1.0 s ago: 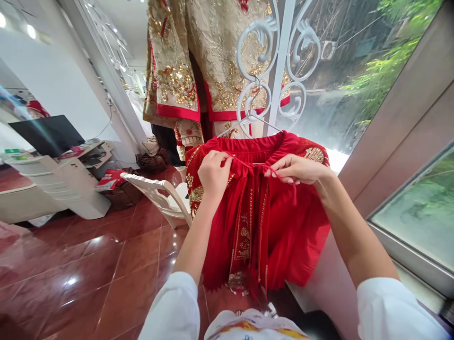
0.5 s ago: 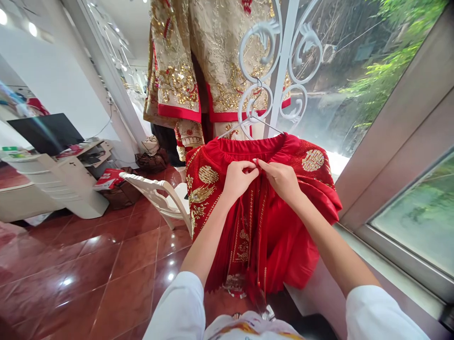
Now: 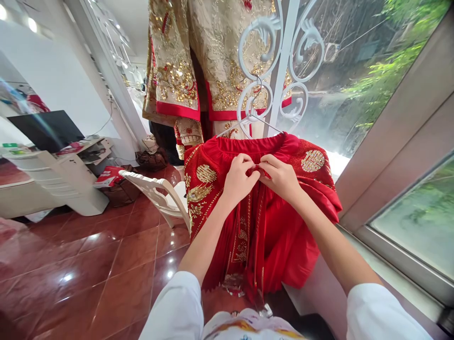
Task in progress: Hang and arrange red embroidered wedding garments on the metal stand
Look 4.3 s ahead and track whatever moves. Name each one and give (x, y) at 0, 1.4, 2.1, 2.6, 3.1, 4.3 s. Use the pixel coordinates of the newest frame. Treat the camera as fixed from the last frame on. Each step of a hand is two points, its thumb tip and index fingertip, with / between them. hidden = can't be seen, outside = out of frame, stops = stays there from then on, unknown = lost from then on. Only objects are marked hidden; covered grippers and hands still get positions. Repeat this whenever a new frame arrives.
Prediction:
left hand: (251, 171)/(251, 175) (239, 172)/(239, 171) (250, 213)/(247, 210) (248, 222)/(250, 224) (247, 230)/(247, 224) (246, 226)/(244, 220)
right hand: (264, 168)/(260, 170) (278, 165)/(276, 165) (280, 197)/(275, 194) (253, 220)/(254, 222) (251, 226)/(251, 231) (289, 180)/(283, 189)

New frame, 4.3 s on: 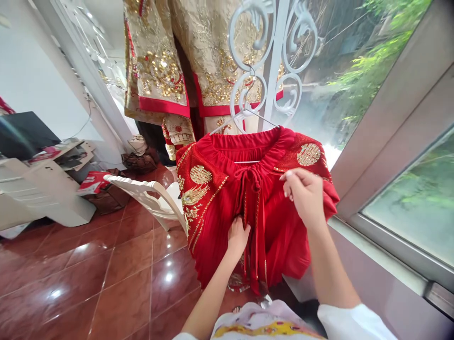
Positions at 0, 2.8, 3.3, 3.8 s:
red pleated embroidered skirt: (257, 200) (162, 238) stops
red jacket with gold phoenix embroidery: hidden (155, 335) (100, 221) (178, 143)
left hand: (245, 224)/(243, 218) (70, 312)/(80, 307) (54, 163)/(56, 168) (155, 130)/(157, 127)
right hand: (289, 175)/(283, 185) (218, 292)/(213, 286) (141, 88)/(131, 91) (200, 93)/(214, 103)

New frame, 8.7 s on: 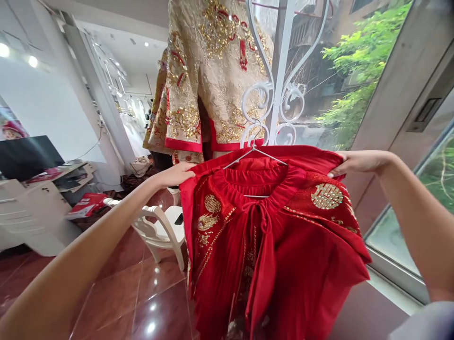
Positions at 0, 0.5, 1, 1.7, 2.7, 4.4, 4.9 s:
red jacket with gold phoenix embroidery: (266, 162) (267, 168) (265, 168) (257, 182) (257, 212) (256, 214) (262, 218)
left hand: (198, 177)/(199, 180) (202, 175)/(201, 180) (200, 171)/(194, 177) (208, 181)/(204, 168) (197, 177)/(199, 193) unknown
right hand: (315, 176)/(315, 173) (332, 182)/(325, 184) (333, 169)/(325, 170) (346, 183)/(330, 174) (330, 221)/(319, 223) (341, 213)/(335, 218) (312, 192)/(310, 173)

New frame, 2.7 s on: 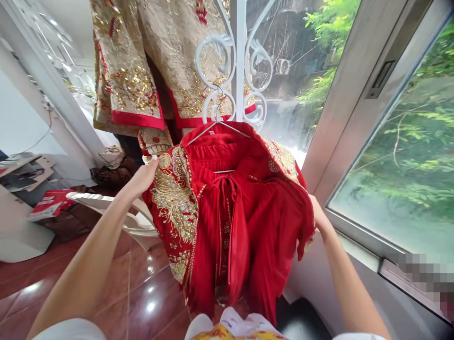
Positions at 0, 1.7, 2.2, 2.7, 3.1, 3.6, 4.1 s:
red jacket with gold phoenix embroidery: (227, 189) (229, 192) (226, 193) (226, 193) (229, 196) (231, 195) (234, 201)
right hand: (295, 191)/(287, 195) (305, 183)/(301, 189) (277, 164)/(276, 146) (260, 140)/(259, 152) (263, 147)/(256, 146) (237, 181)/(249, 159) (251, 203)/(248, 194)

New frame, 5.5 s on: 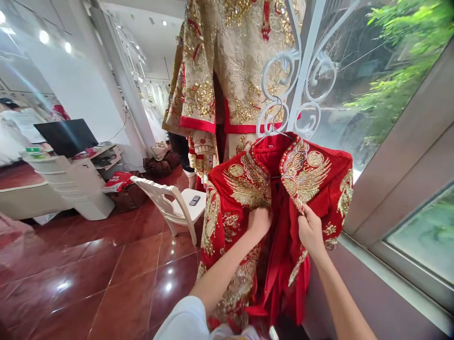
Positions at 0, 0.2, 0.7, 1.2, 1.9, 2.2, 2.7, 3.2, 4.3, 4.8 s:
red jacket with gold phoenix embroidery: (273, 208) (275, 203) (271, 206) (271, 212) (262, 203) (273, 211) (270, 211) (274, 212) (272, 212) (273, 206)
left hand: (272, 210)/(271, 216) (266, 210)/(268, 212) (241, 226)/(236, 223) (202, 171)/(208, 171) (205, 156)/(202, 161) (205, 196)/(196, 183) (204, 200)/(202, 201) (189, 195)/(178, 193) (250, 233)/(241, 222) (249, 224)/(245, 219)
right hand: (298, 218)/(289, 213) (276, 220)/(272, 209) (280, 228)/(281, 228) (266, 176)/(260, 163) (257, 164)/(254, 155) (251, 175)/(253, 174) (271, 172)/(270, 176) (269, 226)/(267, 228) (283, 217)/(295, 201) (300, 234)/(299, 244)

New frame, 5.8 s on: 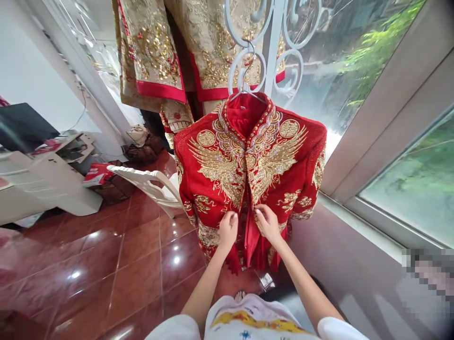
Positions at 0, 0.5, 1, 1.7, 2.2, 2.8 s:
red jacket with gold phoenix embroidery: (248, 179) (250, 175) (249, 169) stops
left hand: (234, 216)/(236, 219) (219, 239)/(219, 239) (249, 246)/(245, 246) (250, 246)/(247, 239) (251, 245)/(243, 237) (250, 247)/(243, 241)
right hand: (260, 212)/(259, 210) (277, 240)/(278, 236) (257, 248)/(258, 238) (258, 249)/(260, 242) (255, 247)/(258, 245) (250, 246)/(251, 255)

